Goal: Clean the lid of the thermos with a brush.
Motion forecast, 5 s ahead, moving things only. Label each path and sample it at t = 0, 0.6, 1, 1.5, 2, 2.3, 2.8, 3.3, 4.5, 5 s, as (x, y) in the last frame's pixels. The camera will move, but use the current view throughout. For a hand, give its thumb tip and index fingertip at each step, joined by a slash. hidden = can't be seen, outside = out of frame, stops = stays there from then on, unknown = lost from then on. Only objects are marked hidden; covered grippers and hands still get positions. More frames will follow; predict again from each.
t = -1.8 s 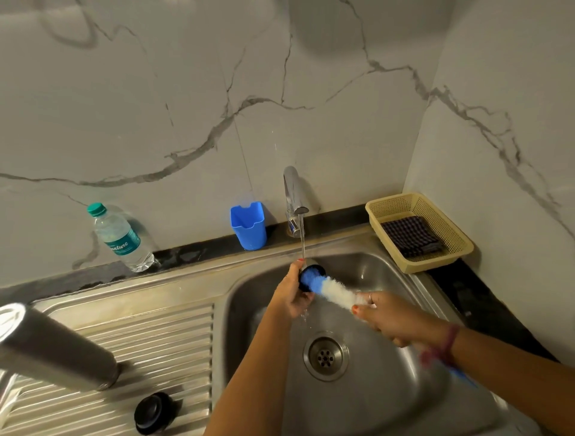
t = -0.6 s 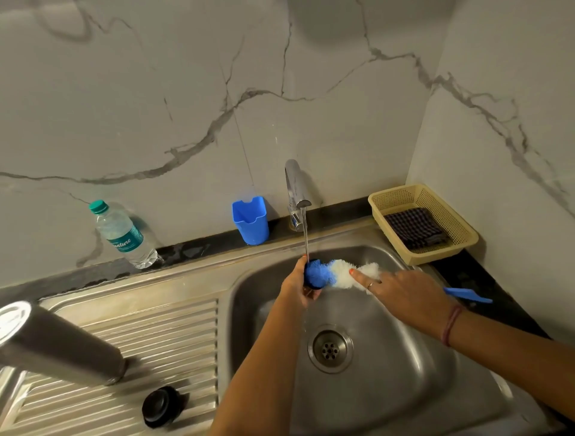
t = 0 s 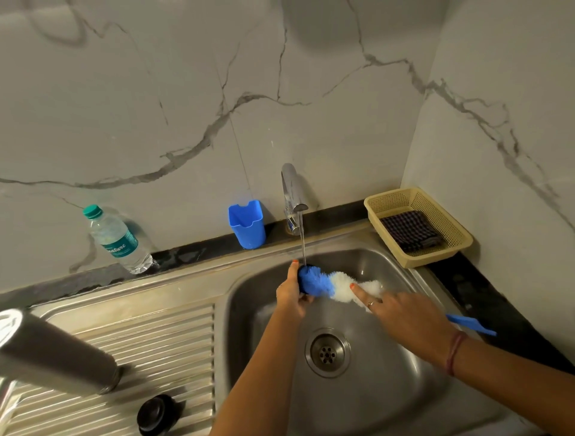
steel thermos lid with black lining: (305, 280) (304, 280) (306, 282) (303, 284) (306, 283) (297, 293) (299, 287) (299, 277) stops
blue and white bottle brush: (355, 289) (348, 299) (350, 299) (351, 286) (357, 299) (373, 281) (376, 278) (362, 283) (340, 287) (340, 284)
left hand: (303, 264)/(307, 274) (305, 267)/(308, 278) (305, 270)/(307, 280) (306, 269)/(305, 281) (307, 269)/(306, 280) (299, 276)/(294, 287) (296, 279)/(294, 287) (301, 280)/(308, 290) (290, 272)/(301, 272) (291, 270)/(303, 270)
right hand: (395, 317)/(356, 287) (365, 309)/(352, 298) (360, 302)/(358, 309) (382, 289)/(347, 271) (366, 300)/(366, 306) (391, 288)/(377, 267) (422, 315)/(389, 280) (376, 304)/(372, 277) (351, 296)/(351, 274) (350, 294)/(351, 273)

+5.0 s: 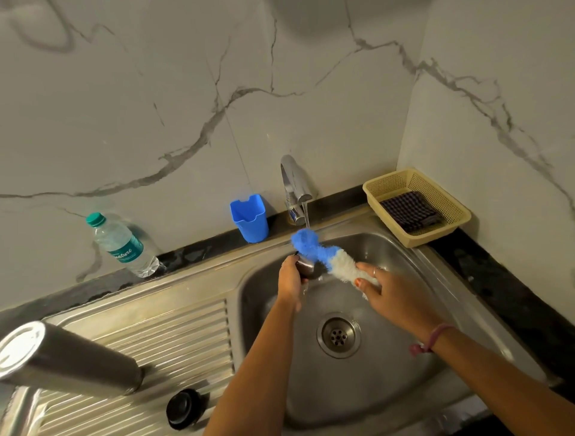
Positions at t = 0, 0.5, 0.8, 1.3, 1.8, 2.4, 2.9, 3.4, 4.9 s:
left hand: (298, 259)/(310, 259) (298, 255)/(307, 256) (304, 252)/(310, 253) (304, 256)/(311, 257) (305, 259)/(309, 257) (304, 248)/(311, 251) (306, 253)/(314, 256) (307, 259)/(315, 256) (302, 248)/(316, 255)

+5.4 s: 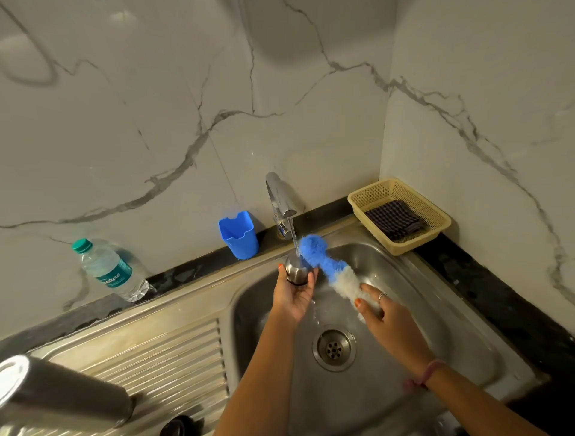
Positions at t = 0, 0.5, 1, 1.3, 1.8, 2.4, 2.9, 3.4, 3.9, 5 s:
blue and white bottle brush: (349, 285) (351, 280) (340, 277) (341, 278) (348, 279) (350, 282) (341, 284) (351, 287) (361, 272) (340, 282)
left hand: (286, 261)/(308, 267) (295, 260)/(310, 268) (299, 266)/(305, 266) (299, 255)/(303, 257) (295, 251)/(308, 257) (296, 253)/(312, 261) (293, 255)/(305, 261) (286, 259)/(304, 261) (288, 258)/(299, 263) (300, 261)/(308, 264)
right hand: (356, 300)/(359, 280) (359, 293)/(362, 275) (350, 288)/(351, 270) (349, 289)/(352, 272) (354, 289)/(357, 276) (355, 294)/(358, 279) (349, 299)/(353, 284) (359, 299)/(362, 285) (372, 272)/(369, 266) (351, 281)/(349, 294)

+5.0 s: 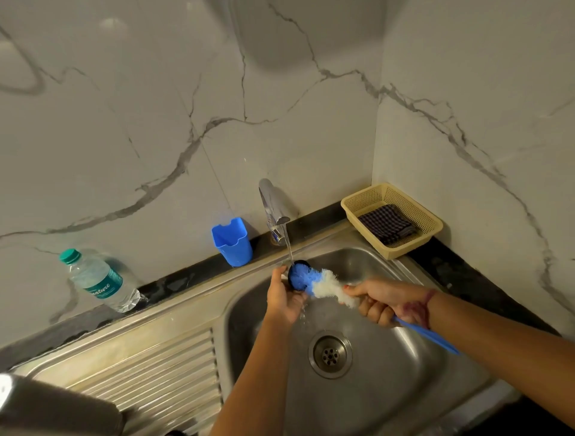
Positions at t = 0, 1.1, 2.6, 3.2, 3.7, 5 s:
steel thermos lid with black lining: (295, 276) (305, 286) (301, 283) (298, 280) (300, 285) (298, 264)
blue and white bottle brush: (334, 289) (336, 287) (392, 294) (381, 300) (374, 305) (376, 300)
left hand: (294, 267)/(302, 270) (306, 266)/(308, 281) (301, 276)/(303, 281) (307, 282)/(287, 274) (295, 278)/(306, 292) (307, 273)/(276, 230)
right hand: (346, 287)/(344, 300) (374, 302)/(348, 281) (406, 297)/(401, 299) (390, 302)/(391, 300) (384, 310)/(386, 305) (387, 308)/(386, 307)

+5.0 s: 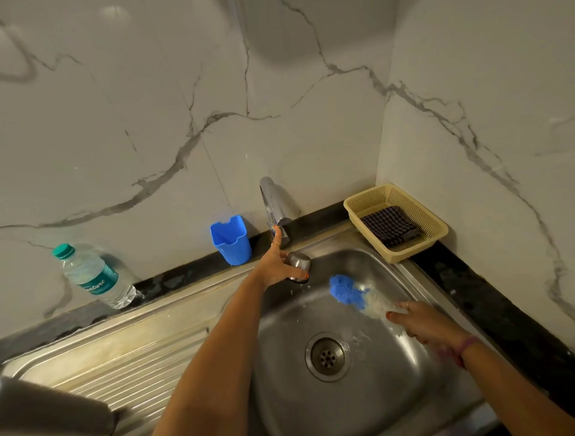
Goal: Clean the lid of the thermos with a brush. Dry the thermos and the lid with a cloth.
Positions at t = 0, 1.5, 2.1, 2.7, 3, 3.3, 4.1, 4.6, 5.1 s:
steel thermos lid with black lining: (298, 266) (245, 346) (180, 363) (175, 368) (174, 368) (171, 374) stops
blue and white bottle brush: (378, 306) (315, 326) (303, 353) (311, 349) (323, 336) (328, 310) (318, 349) (308, 345) (332, 325)
left hand: (307, 275)/(277, 230) (257, 367)/(205, 323) (191, 372)/(151, 342) (187, 378)/(147, 356) (194, 371)/(148, 354) (210, 354)/(185, 333) (301, 383)/(304, 378) (311, 354)/(314, 350) (281, 377)/(276, 371)
right hand: (389, 314)/(388, 313) (330, 344)/(329, 326) (316, 377)/(315, 355) (339, 372)/(325, 351) (354, 358)/(346, 340) (356, 342)/(350, 317) (344, 373)/(339, 372) (365, 399)/(353, 405) (388, 362)/(385, 352)

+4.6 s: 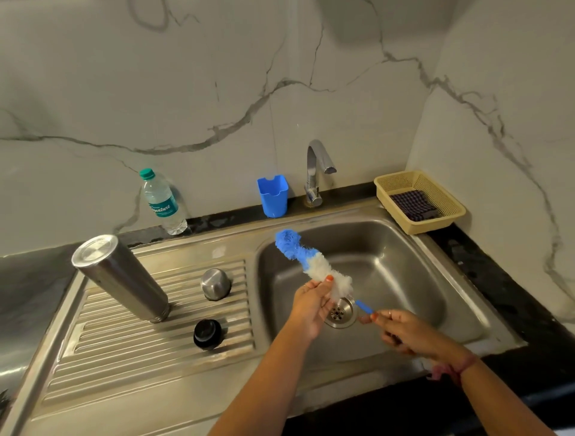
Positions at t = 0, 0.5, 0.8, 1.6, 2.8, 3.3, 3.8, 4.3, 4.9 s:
blue and white bottle brush: (331, 277) (354, 260) (350, 261) (348, 227) (284, 135) (276, 154) stops
left hand: (333, 280)/(335, 282) (304, 298)/(300, 295) (300, 299)/(297, 295) (289, 286)/(286, 281) (267, 259)/(264, 254) (262, 257)/(261, 254) (267, 262)/(265, 258) (269, 259)/(268, 254) (276, 260)/(275, 252)
right hand: (373, 316)/(362, 321) (398, 285)/(395, 285) (395, 288)/(390, 290) (401, 246)/(402, 243) (306, 83)/(304, 92) (286, 114)/(283, 116) (287, 128)/(277, 124) (296, 120)/(284, 112) (302, 140)/(287, 127)

